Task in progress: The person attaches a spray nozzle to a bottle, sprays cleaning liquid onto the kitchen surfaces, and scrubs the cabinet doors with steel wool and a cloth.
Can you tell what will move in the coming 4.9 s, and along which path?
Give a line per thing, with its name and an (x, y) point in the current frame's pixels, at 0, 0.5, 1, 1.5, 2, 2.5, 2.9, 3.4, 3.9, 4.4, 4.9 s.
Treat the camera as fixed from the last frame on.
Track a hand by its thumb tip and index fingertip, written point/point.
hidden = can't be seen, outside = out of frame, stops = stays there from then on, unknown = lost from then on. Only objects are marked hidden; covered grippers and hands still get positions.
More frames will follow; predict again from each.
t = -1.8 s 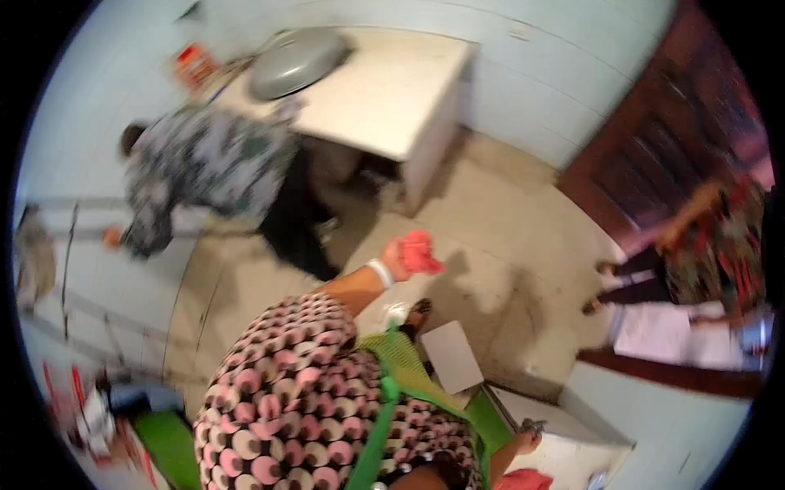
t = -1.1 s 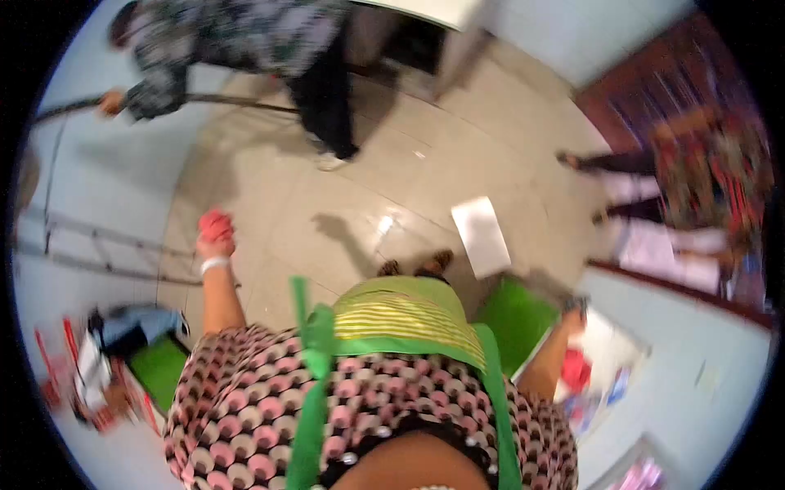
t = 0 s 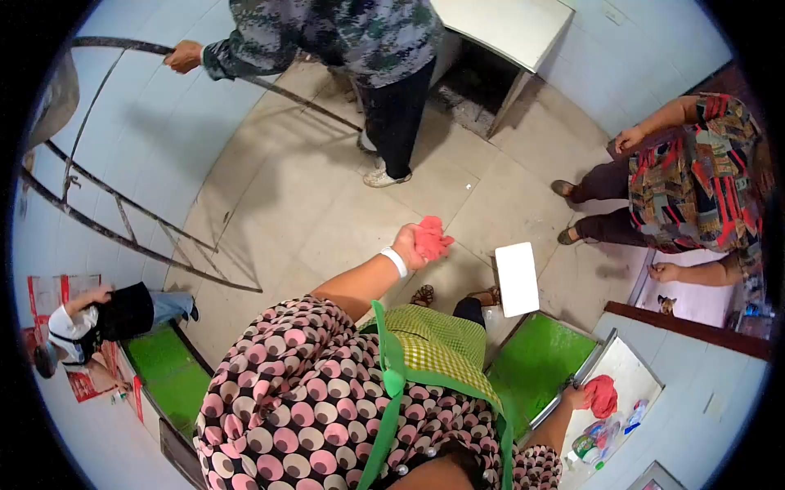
small red cloth: (429, 239) (455, 240) (460, 273) (470, 304) (468, 257) (458, 248) (441, 237) (411, 238) (427, 260) (419, 262) (421, 268)
steel wool scrubber: (570, 385) (568, 387) (565, 390) (555, 368) (558, 354) (562, 359) (572, 372) stops
left hand: (424, 223)/(438, 224) (447, 228)/(457, 227) (458, 255)/(464, 258) (470, 291)/(482, 298) (462, 245)/(473, 244) (453, 235)/(463, 233) (433, 226)/(443, 223) (405, 228)/(414, 226) (419, 249)/(427, 249) (413, 252)/(422, 252) (416, 256)/(425, 256)
right hand: (572, 379)/(577, 381) (577, 373)/(593, 379) (569, 381)/(571, 384) (555, 372)/(558, 372) (556, 359)/(564, 355) (561, 365)/(566, 364) (572, 377)/(575, 376) (573, 380)/(579, 376) stops

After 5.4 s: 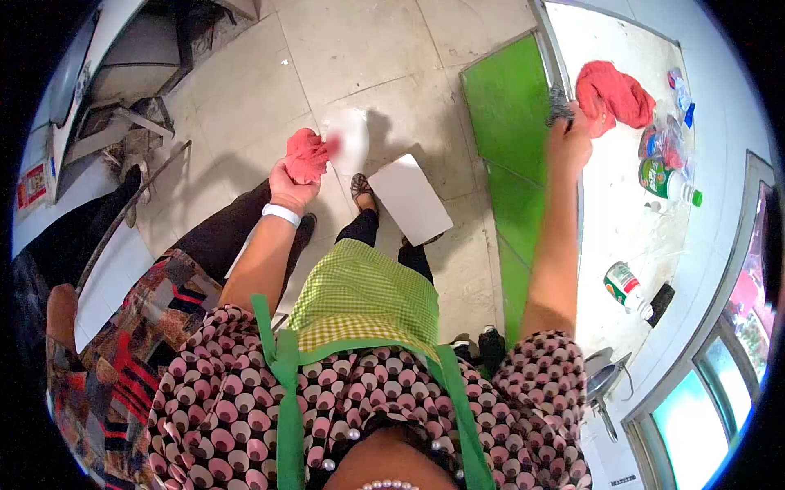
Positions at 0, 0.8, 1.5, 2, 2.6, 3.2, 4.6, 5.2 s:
small red cloth: (308, 156) (312, 176) (333, 185) (359, 198) (406, 137) (499, 199) (536, 164) (542, 164)
steel wool scrubber: (559, 107) (446, 207) (433, 228) (407, 281) (371, 290) (514, 288) (657, 298) (705, 305)
small white stool: (411, 200) (411, 200) (411, 228) (374, 269) (350, 269) hidden hidden hidden
left hand: (291, 154)/(299, 145) (295, 174)/(306, 164) (311, 185)/(331, 172) (337, 192)/(358, 181) (398, 124)/(424, 120) (513, 172)/(521, 165) (545, 127)/(558, 140) (542, 129)/(567, 136)
right hand: (559, 118)/(564, 104) (448, 203)/(449, 202) (430, 216)/(424, 222) (392, 257)/(391, 262) (366, 270)/(368, 276) (520, 280)/(525, 268) (638, 304)/(653, 296) (687, 313)/(712, 299)

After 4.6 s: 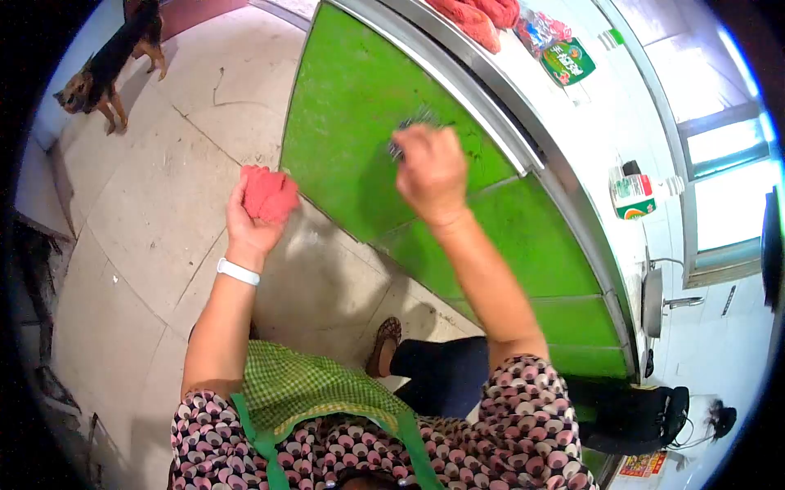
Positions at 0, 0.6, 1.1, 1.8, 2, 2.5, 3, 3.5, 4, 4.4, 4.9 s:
small red cloth: (269, 195) (267, 190) (259, 189) (262, 190) (267, 190) (268, 201) (265, 202) (264, 200) (276, 201) (288, 211) (293, 212)
steel wool scrubber: (411, 132) (434, 76) (384, 38) outside (350, 3) outside (431, 78) (487, 160) (525, 178) (550, 204) (572, 239)
left hand: (246, 172)/(262, 167) (242, 175)/(262, 159) (232, 172)/(249, 157) (236, 172)/(255, 160) (243, 172)/(262, 159) (243, 179)/(261, 167) (237, 182)/(255, 170) (237, 183)/(255, 167) (255, 180)/(275, 171) (269, 191)/(290, 179) (276, 188)/(295, 179)
right hand: (412, 155)/(402, 136) (440, 100)/(426, 66) (385, 56)/(378, 32) (349, 30)/(349, 31) (348, 33)/(348, 27) (331, 26)/(337, 8) (439, 103)/(429, 65) (500, 169)/(489, 139) (523, 206)/(527, 172) (554, 220)/(559, 196) (576, 253)/(578, 234)

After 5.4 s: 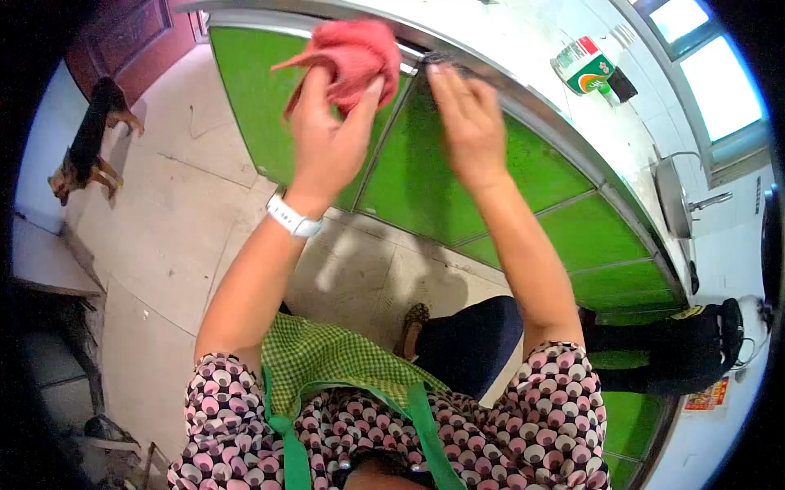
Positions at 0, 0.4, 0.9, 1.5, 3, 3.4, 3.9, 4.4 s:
small red cloth: (350, 61) (355, 30) (342, 72) (369, 224) (309, 207) (373, 159) (367, 226) (381, 210)
steel wool scrubber: (442, 64) (518, 124) (503, 93) (462, 85) hidden hidden (534, 150) (452, 75)
green cabinet door: (276, 110) (276, 110) (276, 110) (276, 110) (285, 86) (305, 71) (309, 88) (309, 88)
green cabinet door: (442, 178) (442, 178) (442, 178) (449, 168) (500, 199) (509, 194) (465, 185) (445, 169)
left hand: (368, 75)/(358, 56) (376, 56)/(371, 45) (361, 87)/(351, 73) (406, 135)/(415, 95) (373, 113)/(383, 57) (388, 107)/(401, 58) (394, 168)/(387, 145) (391, 136)/(390, 118)
right hand: (457, 103)/(445, 67) (525, 165)/(515, 121) (506, 129)/(506, 74) (471, 97)/(475, 68) (425, 169)/(426, 130) (428, 171)/(428, 132) (533, 160)/(530, 141) (462, 90)/(457, 78)

